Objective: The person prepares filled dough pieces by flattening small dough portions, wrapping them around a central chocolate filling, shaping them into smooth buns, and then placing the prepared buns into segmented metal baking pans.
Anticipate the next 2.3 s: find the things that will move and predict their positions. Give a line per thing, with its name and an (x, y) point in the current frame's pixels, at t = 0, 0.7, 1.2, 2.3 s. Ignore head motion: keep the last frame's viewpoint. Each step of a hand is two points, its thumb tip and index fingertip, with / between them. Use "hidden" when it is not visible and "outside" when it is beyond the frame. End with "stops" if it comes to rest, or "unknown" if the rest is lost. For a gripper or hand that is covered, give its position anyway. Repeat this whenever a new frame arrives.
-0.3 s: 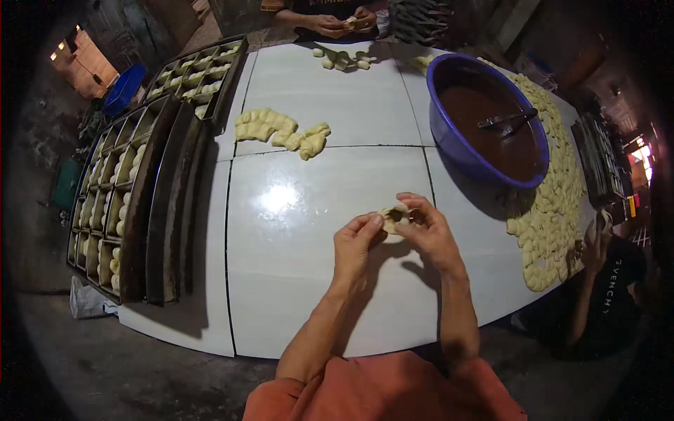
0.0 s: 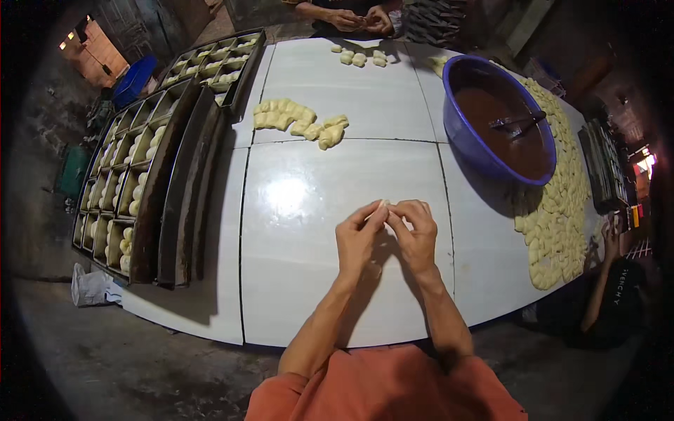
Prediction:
chocolate-filled dough piece: (386, 214) (372, 230) (380, 247) (353, 274)
left hand: (382, 208)/(382, 204) (372, 214)/(374, 210) (379, 245)/(385, 234) (353, 293)/(343, 259)
right hand: (388, 213)/(390, 206) (377, 239)/(372, 221) (379, 235)/(389, 227) (366, 273)/(365, 262)

